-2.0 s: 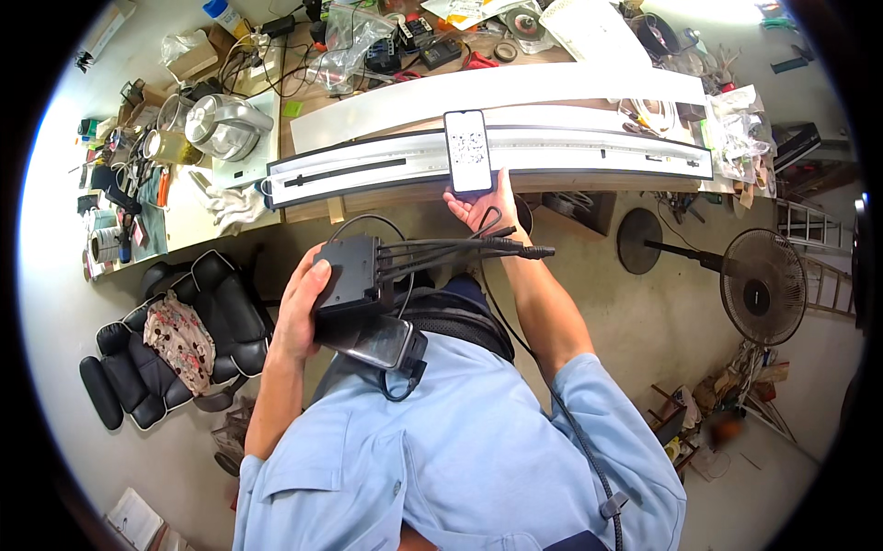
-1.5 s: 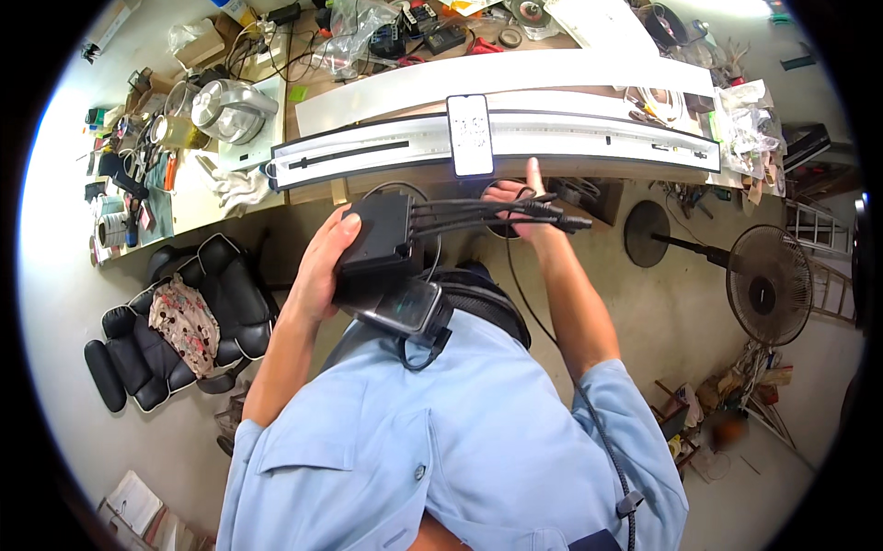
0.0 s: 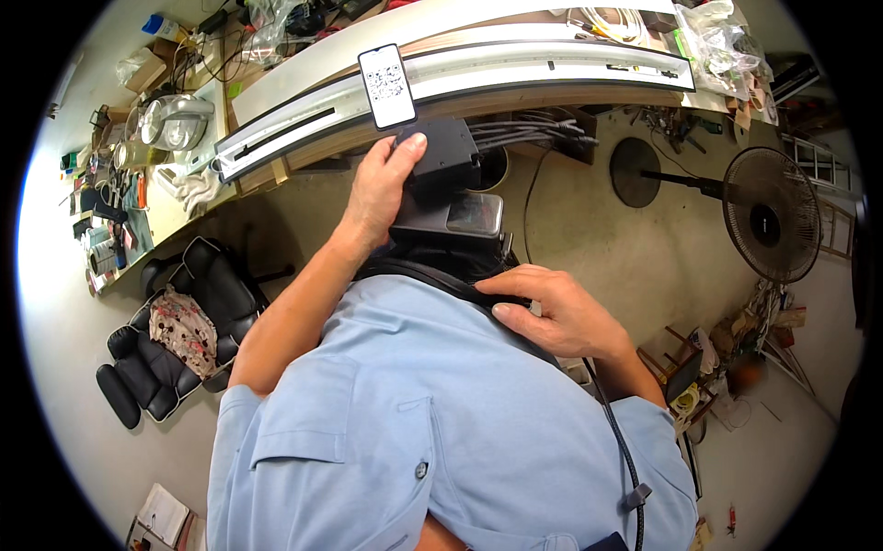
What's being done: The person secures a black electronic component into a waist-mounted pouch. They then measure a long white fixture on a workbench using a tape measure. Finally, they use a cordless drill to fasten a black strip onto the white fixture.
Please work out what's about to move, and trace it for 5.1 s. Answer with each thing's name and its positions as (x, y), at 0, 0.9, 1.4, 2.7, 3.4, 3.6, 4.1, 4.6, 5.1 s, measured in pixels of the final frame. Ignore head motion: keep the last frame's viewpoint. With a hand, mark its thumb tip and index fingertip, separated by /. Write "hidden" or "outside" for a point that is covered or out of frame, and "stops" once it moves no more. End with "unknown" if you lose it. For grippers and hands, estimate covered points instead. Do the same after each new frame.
black electronic box with cables: (439, 152) (469, 151) (501, 149) (464, 169) (441, 176) (443, 176) (431, 172) (437, 181) (444, 189)
dark glossy power bank: (453, 215) (482, 225) (509, 245) (534, 264) hidden hidden hidden hidden hidden
left hand: (417, 136)/(431, 144) (446, 132)/(452, 142) (487, 116)/(489, 143) (419, 116)/(453, 125) (389, 129)/(436, 136) (387, 131)/(434, 137) (378, 127)/(427, 135) (390, 132)/(435, 143) (397, 143)/(440, 151)
right hand: (500, 312)/(486, 288) (494, 255)/(506, 216) (543, 248)/(532, 242) (513, 245)/(525, 247) (469, 223)/(485, 243) (467, 221)/(477, 246) (480, 242)/(495, 245) (489, 254)/(493, 244) (495, 248)/(500, 257)

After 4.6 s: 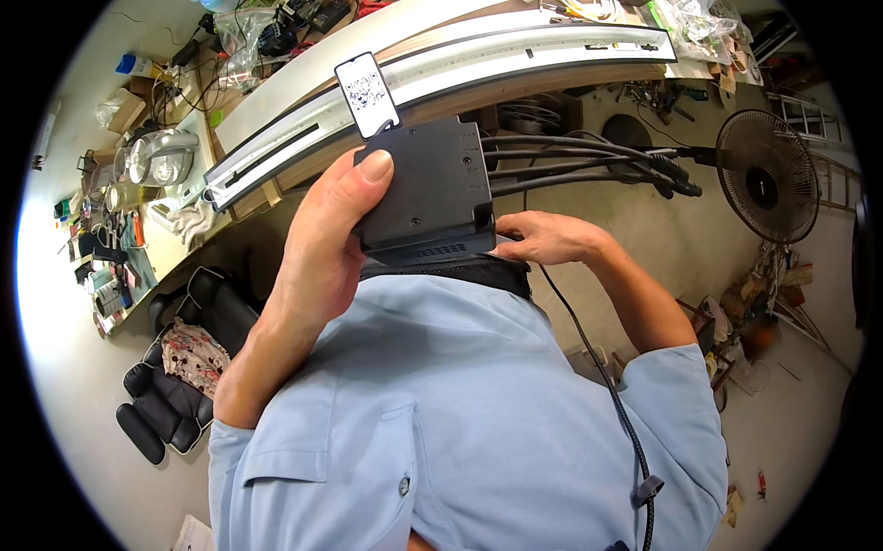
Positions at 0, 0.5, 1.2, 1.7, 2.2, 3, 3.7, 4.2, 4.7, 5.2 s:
black electronic box with cables: (426, 190) (435, 198) (458, 201) (455, 199) (439, 202) (390, 207) (417, 191) (424, 200) (433, 205) (452, 212)
left hand: (371, 149)/(420, 151) (380, 158)/(426, 159) (411, 164)/(446, 161) (417, 163)/(444, 161) (403, 176)/(430, 170) (352, 175)/(391, 178) (398, 159)/(421, 165) (401, 175)/(428, 184) (415, 181)/(436, 187) (438, 191)/(441, 192)
right hand: (490, 252)/(493, 240) (495, 245)/(502, 252) (477, 245)/(492, 257) (457, 232)/(452, 244) (453, 234)/(438, 237) (460, 239)/(442, 229) (448, 250)/(450, 217) (463, 258)/(462, 228) (489, 257)/(493, 235) (464, 251)/(473, 179)

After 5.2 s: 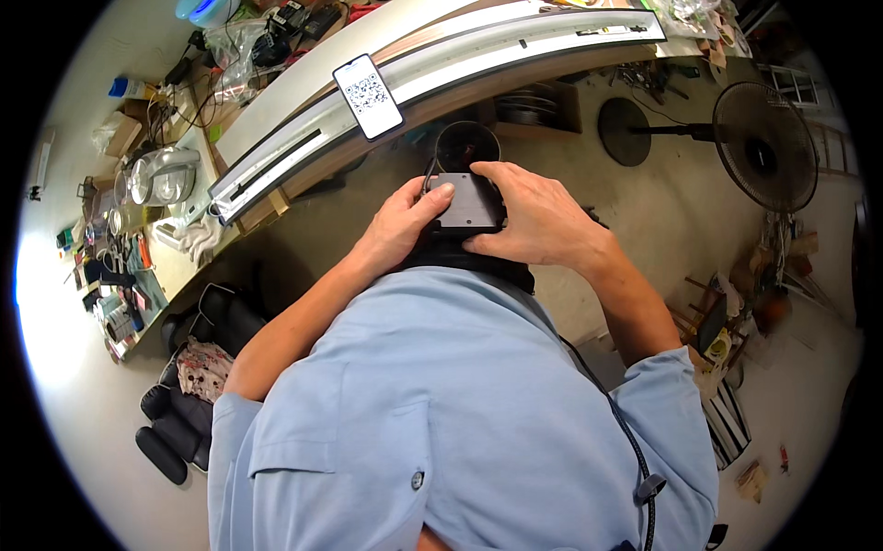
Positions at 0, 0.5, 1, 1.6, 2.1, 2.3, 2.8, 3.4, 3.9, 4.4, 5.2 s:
black electronic box with cables: (464, 204) (514, 197) (526, 214) (540, 229) (544, 223) (550, 215) (546, 217) (574, 236) (567, 245) (517, 231) (437, 230)
left hand: (448, 184)/(450, 186) (419, 239)/(414, 232) (439, 252)/(431, 235) (439, 239)/(437, 190) (393, 197)/(414, 197) (403, 218)/(418, 219) (432, 252)/(426, 259) (444, 253)/(448, 250) (442, 244)/(443, 232) (453, 217)/(454, 212) (436, 200)/(438, 199)
right hand: (479, 241)/(481, 170) (522, 235)/(525, 164) (539, 252)/(532, 182) (564, 263)/(537, 191) (571, 253)/(538, 188) (577, 241)/(541, 185) (578, 239)/(538, 193) (601, 260)/(564, 212) (596, 265)/(559, 220) (542, 242)/(520, 215) (442, 251)/(472, 225)

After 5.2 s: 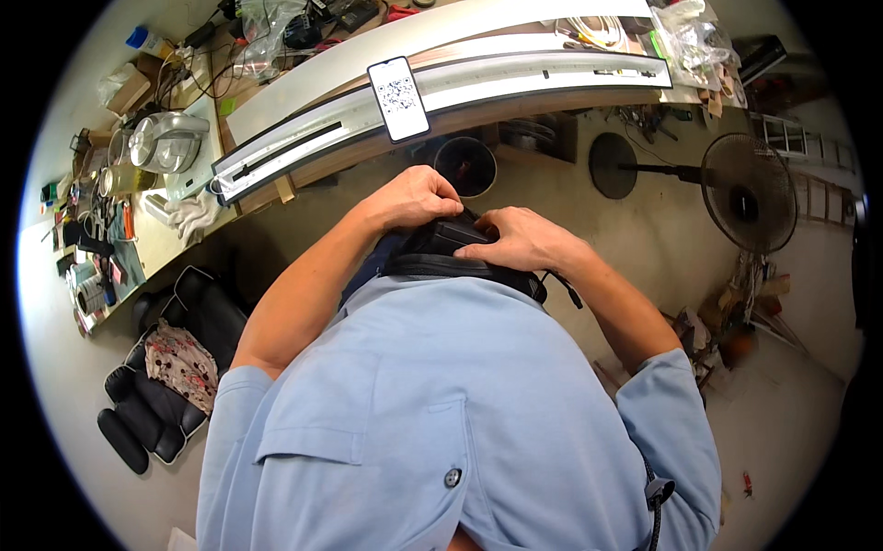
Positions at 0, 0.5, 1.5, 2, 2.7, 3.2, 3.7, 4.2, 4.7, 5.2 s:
black electronic box with cables: (455, 238) (433, 249) (423, 252) hidden hidden hidden hidden hidden hidden hidden
left hand: (456, 210)/(456, 209) (441, 219)/(438, 216) (418, 229)/(414, 225) (409, 228)/(404, 227) (418, 227)/(416, 224) (436, 222)/(435, 219) (461, 219)/(458, 216) (469, 218)/(465, 216) (462, 215)/(459, 213) (460, 224)/(458, 218)
right hand: (463, 258)/(485, 238) (428, 267)/(467, 251) (438, 274)/(455, 255) (490, 240)/(487, 231) (485, 302)/(490, 296) (498, 281)/(498, 287) (520, 267)/(521, 275) (560, 250)/(555, 229) (541, 283)/(535, 272) (497, 258)/(507, 237)

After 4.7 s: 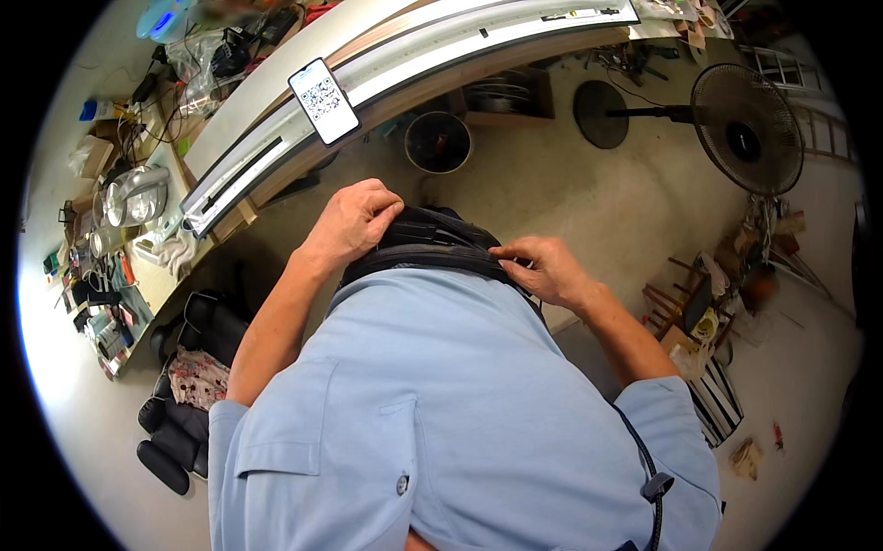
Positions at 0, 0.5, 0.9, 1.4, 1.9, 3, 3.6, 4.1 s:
left hand: (399, 209)/(398, 206) (400, 217)/(398, 211) (392, 218)/(391, 213) (401, 236)/(403, 234) (396, 229)/(402, 228) (333, 296)/(334, 306) (363, 216)/(370, 236) (453, 235)/(436, 253)
right hand: (502, 264)/(495, 252) (445, 246)/(460, 218) (406, 255)/(421, 216) (403, 258)/(404, 233) (401, 249)/(410, 227) (391, 217)/(395, 227) (392, 203)/(387, 224) (458, 238)/(449, 242)

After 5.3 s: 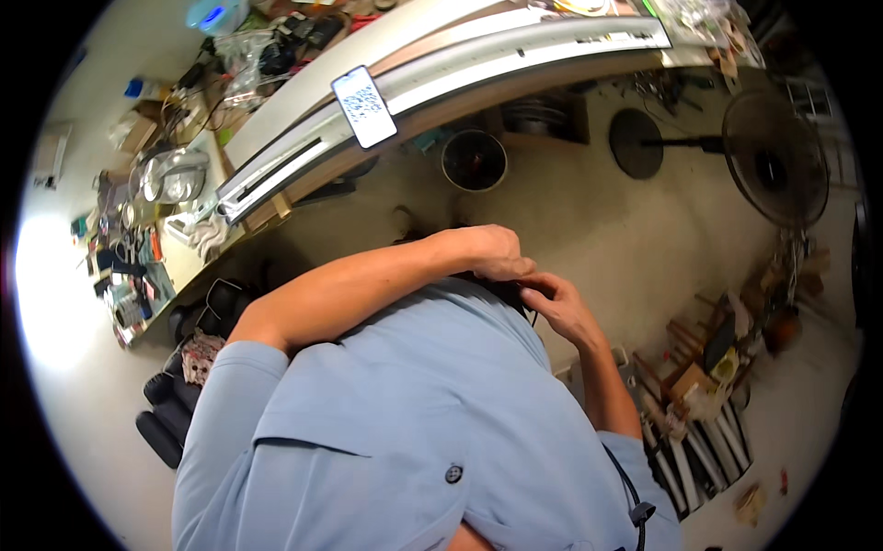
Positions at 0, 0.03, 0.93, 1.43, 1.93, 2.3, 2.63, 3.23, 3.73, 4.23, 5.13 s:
smartphone: (363, 107) (363, 107) (365, 110) (366, 109) (327, 154) (272, 219) (207, 295) (184, 264) (173, 264) stops
left hand: (526, 267)/(495, 276) (525, 260)/(490, 272) (358, 137)/(389, 119) (340, 154)/(395, 129) (312, 209)/(362, 169) (275, 257)/(316, 219) (221, 312)/(230, 284) (187, 283)/(198, 263) (200, 261)/(206, 265) (316, 156)/(314, 137) (381, 117)/(374, 110)
right hand: (522, 291)/(517, 281) (528, 285)/(523, 275) (495, 169)/(491, 176) (408, 175)/(412, 141) (365, 165)/(369, 183) (408, 103)/(389, 147) (544, 136)/(529, 155) (502, 283)/(513, 284) (473, 271)/(487, 271) (498, 185)/(504, 182) (586, 120)/(587, 124)

